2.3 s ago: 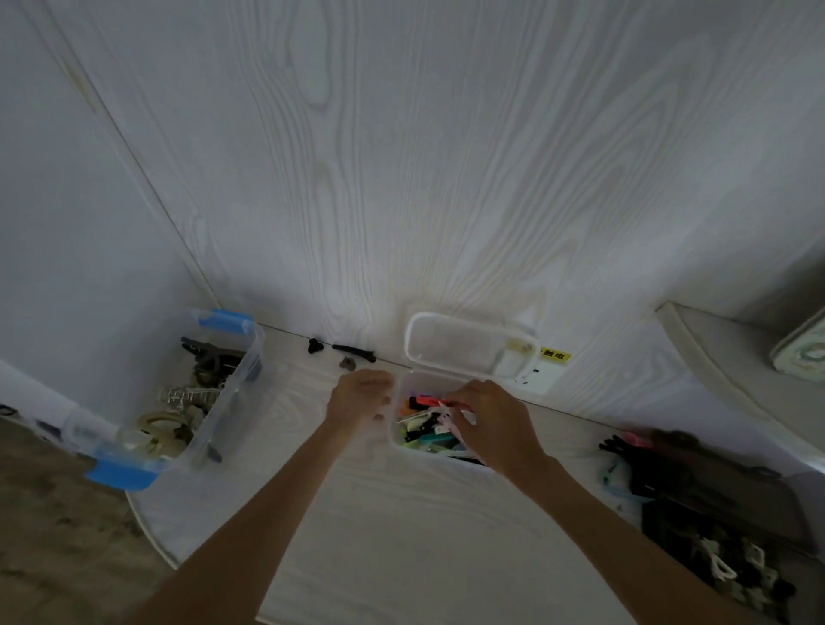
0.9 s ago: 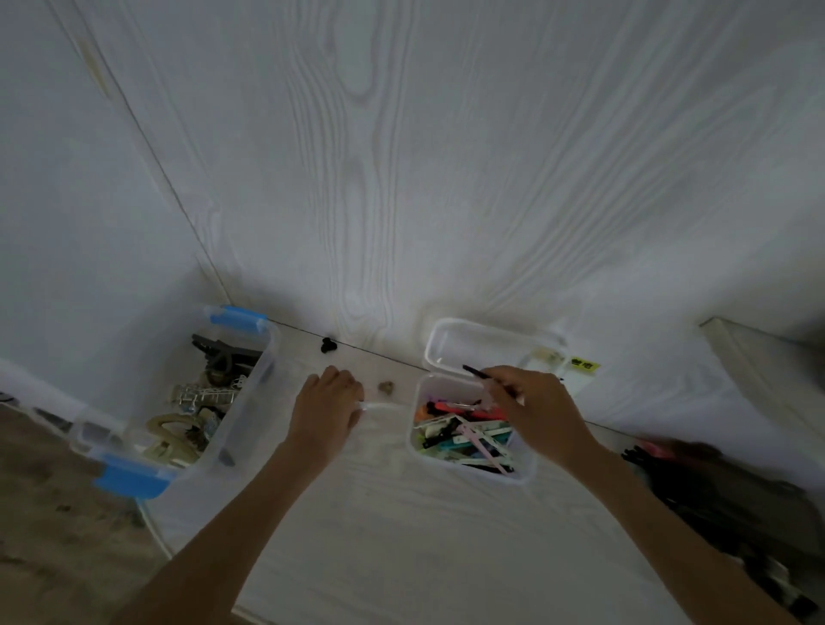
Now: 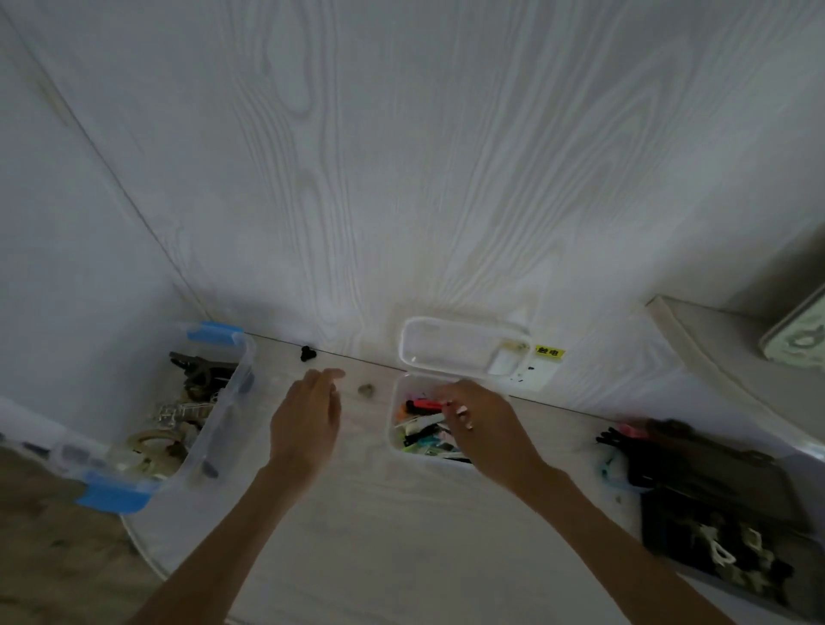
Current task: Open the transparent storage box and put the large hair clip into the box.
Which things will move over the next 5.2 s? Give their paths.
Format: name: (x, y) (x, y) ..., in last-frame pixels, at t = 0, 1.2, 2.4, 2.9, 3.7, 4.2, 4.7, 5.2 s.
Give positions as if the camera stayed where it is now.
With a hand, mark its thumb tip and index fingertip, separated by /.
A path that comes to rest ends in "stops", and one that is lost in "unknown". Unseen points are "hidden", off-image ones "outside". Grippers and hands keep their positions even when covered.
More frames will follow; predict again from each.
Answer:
black storage box with hinged lid: (724, 518) (724, 518) (708, 523) (720, 573) (676, 624) stops
small black claw clip: (308, 353) (297, 378) hidden hidden hidden hidden hidden hidden
small brown claw clip: (366, 390) (260, 415) hidden hidden hidden hidden hidden hidden
long light pink hair clip: hidden hidden hidden hidden (757, 522) (703, 507) (738, 491) (559, 411)
thin gray-green hair clip: hidden hidden hidden (606, 451) (622, 468) (601, 461) (580, 455) (471, 405)
left hand: (339, 386)/(345, 369) (301, 424)/(297, 418) (689, 528)/(677, 487) (671, 528)/(672, 526) (606, 474)/(610, 456) (616, 459)/(601, 456) (553, 438)/(549, 438) (453, 392)/(458, 387)
right hand: (448, 401)/(428, 393) (297, 378)/(294, 375) (759, 574)/(753, 523) outside/(820, 547) (728, 537)/(705, 515) (730, 539)/(727, 529) (759, 508)/(749, 497) (564, 412)/(554, 417)

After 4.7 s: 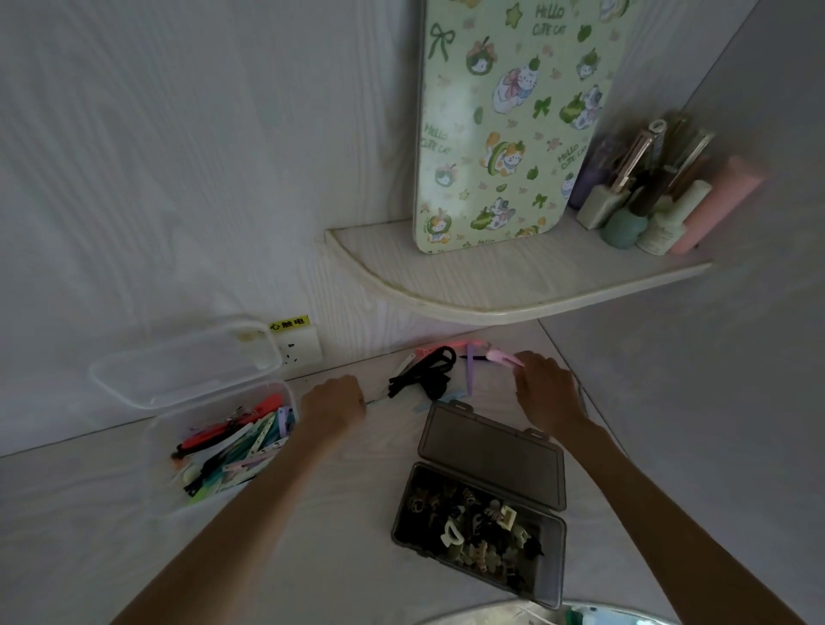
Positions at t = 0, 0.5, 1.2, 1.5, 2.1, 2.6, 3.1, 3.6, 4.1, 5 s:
black storage box with hinged lid: (485, 505) (485, 505) (485, 505) (485, 505) (485, 505) (485, 505) (481, 509) (446, 523) stops
large black hair clip: (425, 372) (425, 372) (425, 372) (425, 372) (425, 372) (425, 372) (436, 365) (407, 372) (316, 382) (345, 380)
long light pink hair clip: (504, 358) (327, 374) (268, 429) (243, 453) stops
purple hair clip: (469, 369) (469, 369) (467, 365) (466, 364) (467, 360) (250, 434) (242, 451) stops
long coral pink hair clip: (451, 347) (451, 347) (451, 347) (451, 347) (451, 347) (451, 347) (451, 347) (451, 347) (451, 347) (440, 367)
slim black hair clip: (477, 357) (477, 357) (477, 357) (481, 369) (484, 365) (279, 415) (267, 426) hidden hidden hidden
long black hair clip: (540, 375) (540, 375) (540, 375) (540, 375) (540, 375) (540, 375) (540, 375) (540, 375) (540, 375) (499, 361)
pale blue hair clip: hidden hidden hidden hidden hidden hidden hidden (451, 409) (546, 387) (495, 371)
white hair clip: hidden hidden hidden hidden (396, 384) (199, 442) (210, 431) stops
thin gray-green hair clip: (375, 399) (230, 418) hidden hidden hidden hidden hidden hidden hidden hidden
left hand: (352, 396)/(354, 395) (208, 414)/(221, 402) (308, 384)/(333, 360) (385, 381)/(393, 374) (380, 378)/(381, 377) (191, 441)/(203, 427) (423, 404)/(456, 371) (385, 388)/(391, 364) (387, 374)/(389, 363) (422, 371)/(428, 369)
right hand: (518, 364)/(514, 359) (326, 375)/(327, 381) (444, 369)/(421, 360) (454, 376)/(469, 347) (473, 363)/(466, 356) (284, 409)/(264, 401) (497, 437)/(477, 424) (469, 417)/(461, 392) (557, 397)/(560, 402) (491, 379)/(508, 355)

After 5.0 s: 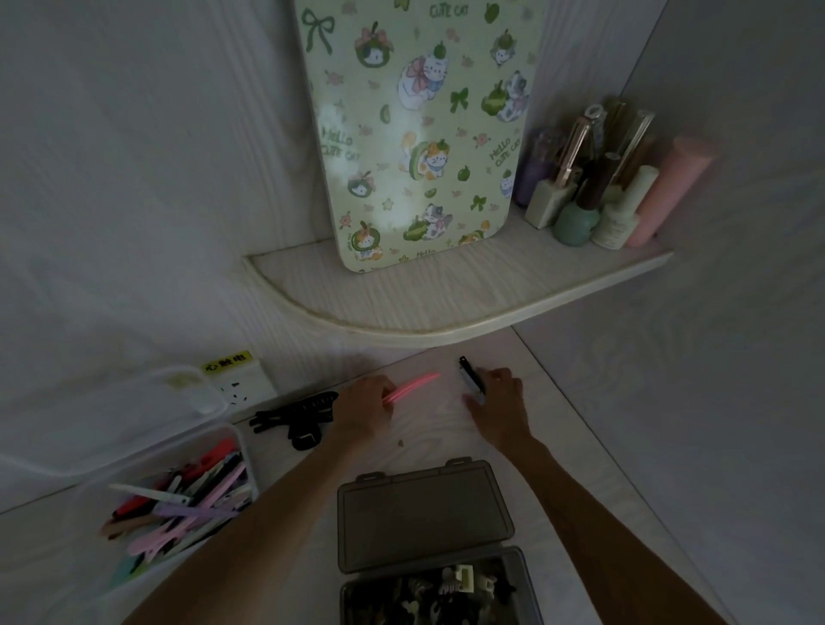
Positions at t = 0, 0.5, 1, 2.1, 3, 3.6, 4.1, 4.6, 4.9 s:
large black hair clip: (298, 419) (298, 419) (298, 419) (255, 438) outside hidden hidden hidden hidden
long coral pink hair clip: (411, 387) (339, 422) (174, 482) (158, 487) (158, 487) (158, 487) hidden hidden hidden
long black hair clip: (472, 374) (453, 380) (196, 467) (196, 467) (196, 467) (196, 467) hidden hidden hidden
pale blue hair clip: (469, 384) (443, 388) (220, 469) (188, 516) hidden hidden hidden hidden hidden
left hand: (389, 394)/(396, 391) (317, 443)/(324, 424) (118, 516)/(143, 487) (47, 569)/(72, 514) outside outside outside outside outside
right hand: (465, 394)/(480, 366) (455, 395)/(460, 395) (209, 480)/(197, 466) (286, 416)/(269, 400) outside outside outside outside outside

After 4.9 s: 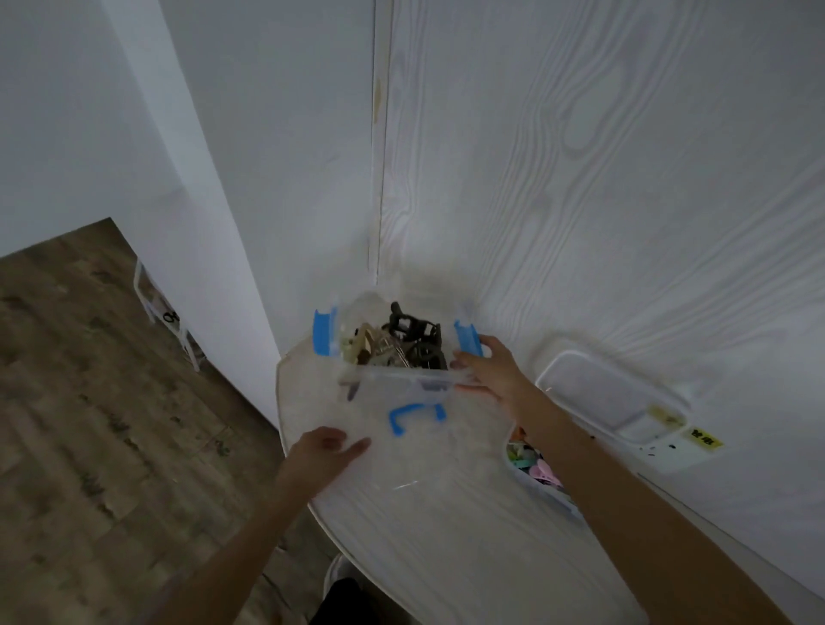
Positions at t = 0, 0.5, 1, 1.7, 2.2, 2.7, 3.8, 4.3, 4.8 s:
large transparent box with blue latches: (396, 345) (376, 339) (379, 342) (379, 342) (382, 367) (381, 367) (380, 365) (389, 337) (386, 316)
transparent lid with blue handle: (412, 432) (381, 456) (382, 440) (381, 332) (383, 352) (381, 352) (380, 352) (392, 323) (389, 303)
left hand: (367, 440)/(343, 440) (324, 446)/(310, 434) (314, 449)/(307, 431) (319, 330)/(310, 333) (325, 348)/(302, 369) (325, 353)/(305, 361) (321, 353)/(309, 356) (335, 298)/(333, 298) (338, 274)/(346, 274)
right hand: (453, 354)/(468, 339) (434, 339)/(449, 337) (438, 426)/(438, 431) (441, 329)/(441, 328) (440, 342)/(448, 345) (438, 345)/(450, 361) (446, 341)/(450, 351) (433, 351)/(448, 362) (423, 326)/(439, 343)

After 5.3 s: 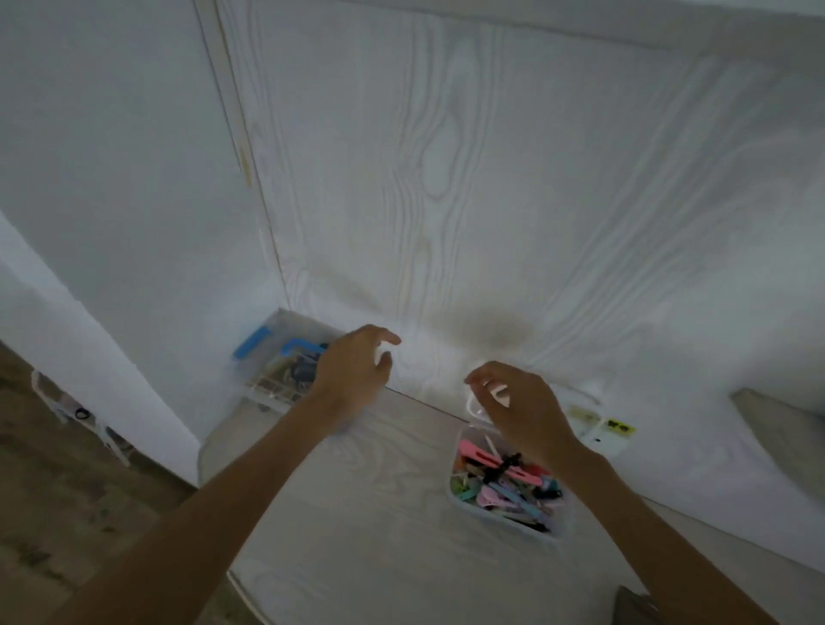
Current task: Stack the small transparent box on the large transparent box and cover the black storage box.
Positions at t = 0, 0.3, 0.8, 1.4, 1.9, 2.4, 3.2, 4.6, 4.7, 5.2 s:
small transparent box with white-rimmed lid: (507, 485) (507, 485) (514, 482) (509, 476) (512, 474) (426, 416) (294, 326) (302, 335) stops
black storage box with hinged lid: (634, 608) (634, 608) (634, 608) (634, 608) (634, 608) (634, 608) hidden outside outside (468, 485)
left hand: (387, 349)/(399, 338) (517, 394)/(508, 359) (505, 513)/(506, 464) (488, 519)/(501, 469) (473, 470)/(444, 440) (349, 418)/(361, 420) (283, 348)/(277, 357) (623, 622)/(627, 624) (608, 588)/(616, 588) (394, 424)/(406, 422)
right hand: (473, 384)/(464, 386) (583, 429)/(584, 393) (532, 522)/(532, 474) (530, 537)/(524, 481) (574, 480)/(582, 469) (479, 460)/(478, 443) (335, 339)/(345, 339) outside outside (505, 430)/(485, 409)

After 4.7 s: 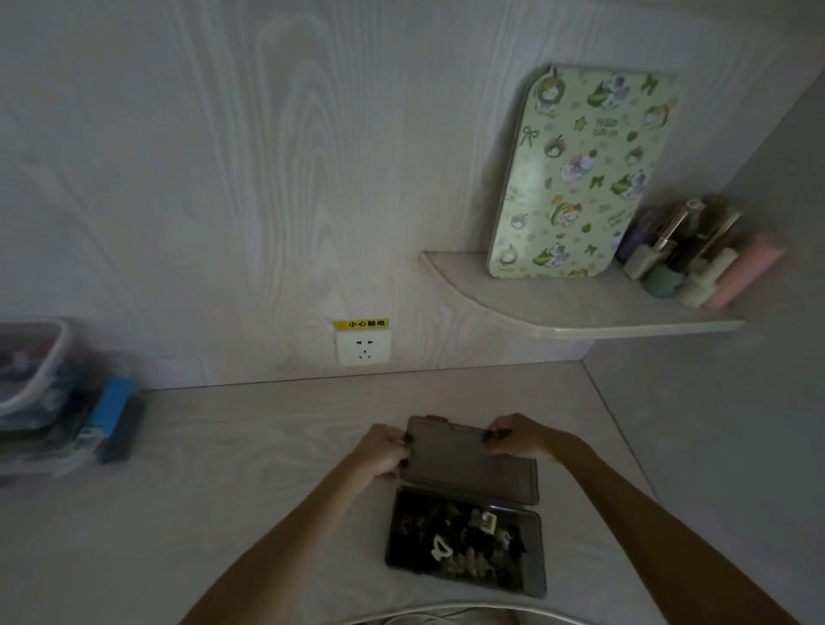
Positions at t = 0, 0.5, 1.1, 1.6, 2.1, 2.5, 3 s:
black storage box with hinged lid: (468, 508) (181, 428) (160, 454) (159, 437) (170, 450) outside outside
left hand: (406, 449)/(414, 445) (160, 419)/(165, 410) (194, 516)/(196, 448) (203, 487)/(195, 422) (171, 470)/(160, 486) (74, 415)/(68, 444) outside
right hand: (482, 449)/(485, 443) (281, 370)/(258, 361) (269, 467)/(243, 426) (250, 449)/(238, 413) (293, 415)/(296, 423) (250, 346)/(248, 363) (31, 324)/(39, 340)

